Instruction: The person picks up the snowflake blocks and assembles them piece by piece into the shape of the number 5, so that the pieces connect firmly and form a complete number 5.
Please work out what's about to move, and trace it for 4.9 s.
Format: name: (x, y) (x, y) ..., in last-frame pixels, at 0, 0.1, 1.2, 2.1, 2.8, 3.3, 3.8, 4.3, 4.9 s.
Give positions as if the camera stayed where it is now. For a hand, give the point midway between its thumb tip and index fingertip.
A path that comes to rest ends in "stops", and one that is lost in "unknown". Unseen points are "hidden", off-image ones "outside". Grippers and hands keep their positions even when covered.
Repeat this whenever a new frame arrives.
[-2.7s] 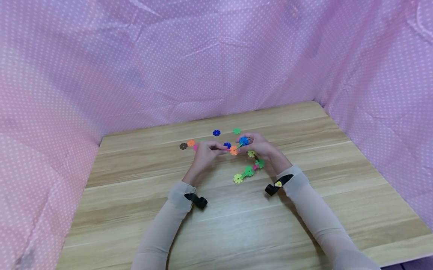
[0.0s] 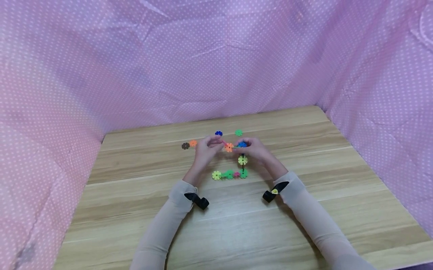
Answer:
multicolored snowflake block assembly: (243, 160) (242, 159) (212, 170) (209, 173) stops
pink snowflake block: (225, 143) (225, 141) (219, 148) (220, 153) stops
left hand: (222, 142) (223, 144) (216, 150) (218, 154) (219, 157) (221, 157) (220, 156) (223, 154) (222, 153)

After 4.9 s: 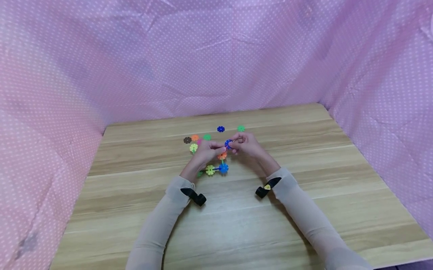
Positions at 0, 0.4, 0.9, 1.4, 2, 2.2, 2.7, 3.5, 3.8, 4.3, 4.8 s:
pink snowflake block: (225, 150) (222, 151) (220, 149) (219, 149) (218, 148) (218, 149) (214, 148) (215, 148) stops
dark blue snowflake block: (228, 144) (225, 144) (222, 143) (221, 143) (220, 142) (219, 143) (215, 141) (216, 142) stops
green snowflake block: (241, 128) (241, 128) (241, 128) (240, 128) (241, 129) (242, 130) (226, 139) (224, 139) (223, 139) stops
left hand: (225, 149) (223, 148) (221, 145) (219, 144) (218, 141) (218, 142) (214, 141) stops
right hand: (228, 143) (225, 143) (242, 128) (239, 128) (240, 130) (240, 132) (225, 139) (223, 139) stops

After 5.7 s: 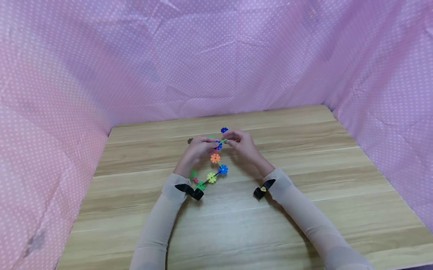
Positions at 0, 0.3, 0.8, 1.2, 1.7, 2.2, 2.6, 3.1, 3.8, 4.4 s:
pink snowflake block: (216, 151) (213, 150) (209, 149) (209, 149) (209, 149) (209, 150) (210, 151) (210, 150) (210, 152) (208, 154)
dark blue snowflake block: (218, 145) (214, 144) (209, 144) (208, 144) (208, 144) (210, 144) stops
dark blue snowflake block: (224, 130) (224, 130) (224, 130) (224, 132) (223, 135) (224, 134) (222, 136) (223, 137) (222, 139) (219, 139)
right hand: (224, 139) (229, 130) (224, 130) (224, 134) (225, 136) (224, 133) (223, 135) (223, 135) (222, 136) (219, 136)

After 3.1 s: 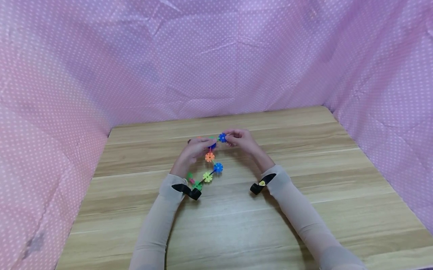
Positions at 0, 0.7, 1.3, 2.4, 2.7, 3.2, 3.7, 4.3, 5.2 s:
multicolored snowflake block assembly: (207, 177) (205, 178) (204, 180) (201, 180) (200, 180) (199, 180) (199, 178) (198, 177) (200, 180)
pink snowflake block: (210, 151) (210, 152) (208, 155) (196, 154) stops
dark blue snowflake block: (212, 146) (213, 148) (209, 149) (195, 147) stops
green snowflake block: (217, 141) (218, 143) (214, 145) (199, 141) stops
dark blue snowflake block: (223, 138) (222, 140) (219, 140) (204, 137) stops
left hand: (215, 142) (215, 143) (215, 140) (199, 136) stops
right hand: (223, 136) (223, 137) (219, 137) (209, 141) (213, 144) (213, 147) (211, 146) (211, 145) (215, 146)

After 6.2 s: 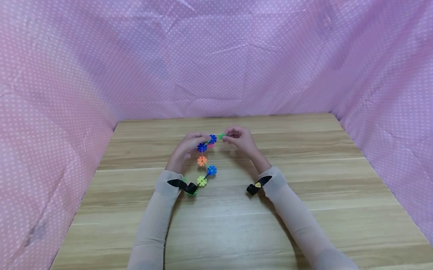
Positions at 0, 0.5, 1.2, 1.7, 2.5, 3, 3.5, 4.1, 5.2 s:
dark blue snowflake block: (212, 139) (213, 139) (213, 138) (212, 139) (208, 138) (205, 138) stops
green snowflake block: (221, 137) (220, 136) (218, 138) (217, 139) (215, 138) (210, 137) stops
right hand: (222, 136) (221, 137) (219, 138) (217, 139) (215, 139) (209, 146) (206, 145) (207, 145) (210, 146)

